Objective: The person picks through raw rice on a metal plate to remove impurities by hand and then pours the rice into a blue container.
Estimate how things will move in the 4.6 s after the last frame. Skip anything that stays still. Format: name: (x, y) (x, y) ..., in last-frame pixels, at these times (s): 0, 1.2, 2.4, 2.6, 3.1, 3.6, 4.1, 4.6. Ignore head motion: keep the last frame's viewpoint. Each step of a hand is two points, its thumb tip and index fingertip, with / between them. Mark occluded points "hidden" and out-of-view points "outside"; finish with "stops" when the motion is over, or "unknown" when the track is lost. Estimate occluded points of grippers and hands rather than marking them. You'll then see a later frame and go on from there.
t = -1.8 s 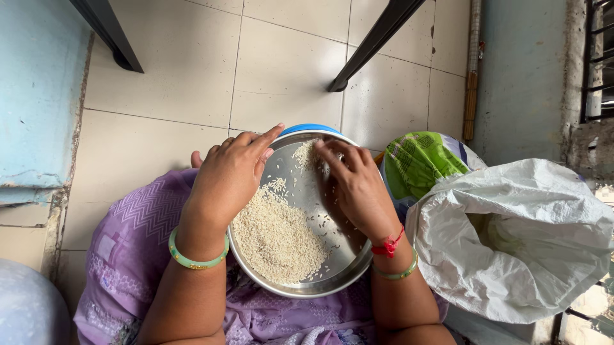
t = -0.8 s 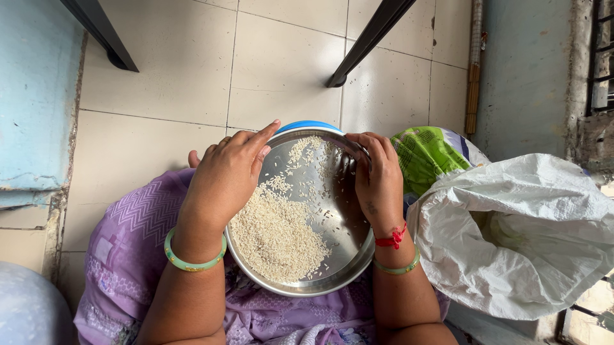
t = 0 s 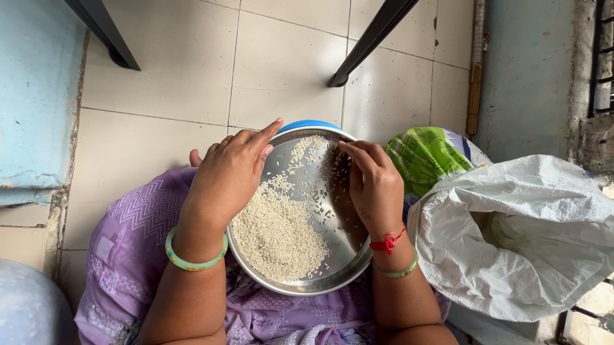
right hand: (355, 159)/(342, 143) (320, 188)/(301, 172) (334, 174)/(336, 164) (328, 182)/(327, 169) (411, 143)/(407, 127) (352, 180)/(339, 176) (346, 180)/(330, 172) (355, 162)/(342, 144)

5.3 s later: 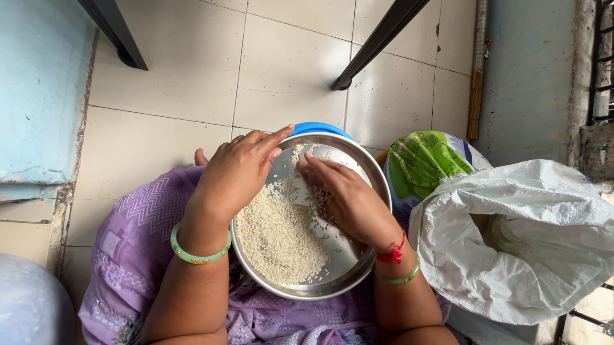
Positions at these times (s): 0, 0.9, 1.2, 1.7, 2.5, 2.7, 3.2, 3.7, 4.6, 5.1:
left hand: (275, 155)/(289, 125) (276, 155)/(287, 123) (276, 154)/(288, 123) (276, 153)/(288, 122) (274, 152)/(284, 121) (274, 150)/(282, 119) (273, 150)/(280, 120) (275, 152)/(280, 134) (282, 160)/(278, 155) (285, 159)/(279, 151)
right hand: (338, 198)/(308, 154) (349, 169)/(336, 145) (345, 172)/(329, 142) (334, 187)/(308, 147) (323, 241)/(309, 228) (323, 245)/(308, 233) (312, 273)/(283, 256) (312, 262)/(286, 247) (304, 251)/(282, 231) (306, 247)/(285, 228)

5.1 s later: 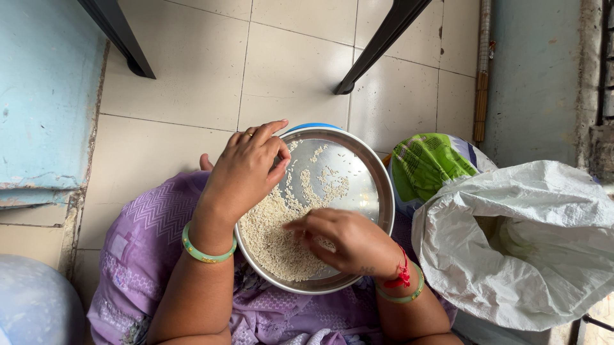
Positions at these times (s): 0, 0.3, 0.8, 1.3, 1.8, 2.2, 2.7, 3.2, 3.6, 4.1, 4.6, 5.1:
left hand: (286, 163)/(280, 154) (296, 167)/(289, 157) (302, 180)/(306, 176) (288, 156)/(291, 136) (289, 157)/(287, 127) (276, 153)/(276, 126) (274, 155)/(273, 126) stops
right hand: (306, 249)/(285, 230) (340, 197)/(319, 169) (361, 171)/(309, 171) (397, 161)/(404, 130) (376, 174)/(366, 160) (368, 182)/(361, 161) (363, 187)/(354, 164) (336, 209)/(325, 198) (343, 189)/(327, 162) (338, 192)/(326, 181) (333, 188)/(331, 178) (323, 245)/(294, 240)

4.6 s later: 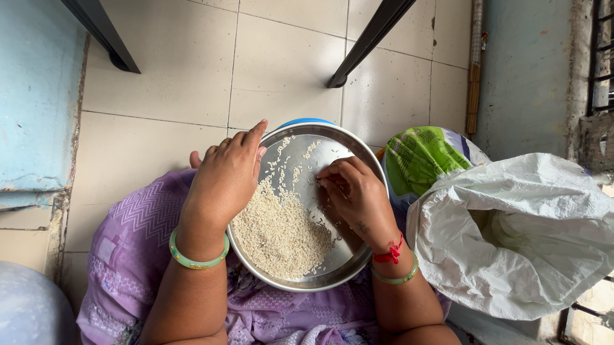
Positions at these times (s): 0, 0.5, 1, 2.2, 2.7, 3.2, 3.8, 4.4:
left hand: (263, 152)/(260, 121) (262, 152)/(259, 121) (262, 153)/(259, 122) (252, 146)/(249, 115) (253, 145)/(250, 114) (251, 147)/(249, 115) (251, 146)/(249, 113) (254, 139)/(256, 111)
right hand: (325, 184)/(324, 174) (316, 242)/(287, 238) (299, 257)/(271, 245) (307, 268)/(284, 249) (304, 273)/(280, 255) (317, 209)/(305, 184) (288, 248)/(263, 230) (320, 191)/(318, 179)

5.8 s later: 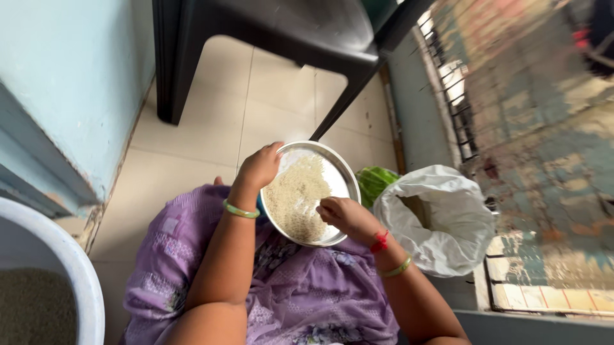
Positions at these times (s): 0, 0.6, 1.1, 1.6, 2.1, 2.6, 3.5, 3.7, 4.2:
round steel plate of rice: (310, 194) (307, 183) (307, 179) (321, 169) (332, 175) (302, 151) (284, 182) (283, 174) (286, 185)
left hand: (281, 154)/(281, 143) (276, 149)/(278, 145) (273, 148)/(274, 145) (263, 146)/(275, 148) (256, 140)/(279, 140) (238, 132)/(253, 132) (245, 172)/(246, 158) (247, 149)/(253, 142) (257, 144)/(270, 136)
right hand: (323, 211)/(326, 210) (344, 206)/(356, 187) (343, 200)/(335, 192) (375, 191)/(364, 190) (403, 198)/(385, 195) (358, 166)/(343, 162) (330, 178)/(325, 175) (322, 168)/(321, 172) (317, 170)/(315, 153)

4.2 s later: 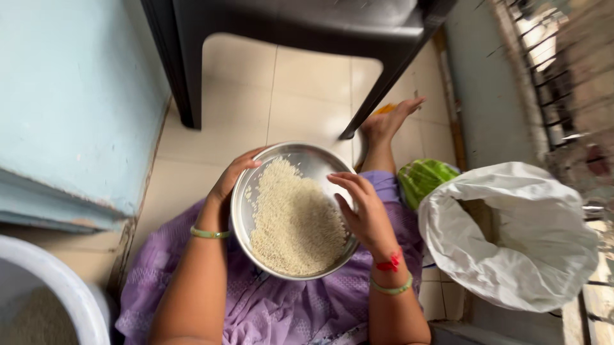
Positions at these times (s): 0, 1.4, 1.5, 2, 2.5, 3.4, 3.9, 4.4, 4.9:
right hand: (333, 198)/(330, 177) (336, 195)/(329, 180) (336, 196)/(329, 181) (333, 202)/(321, 185) (300, 255)/(272, 245) (332, 209)/(326, 200) (325, 214)/(321, 205) (335, 264)/(313, 254) (341, 269)/(323, 269)

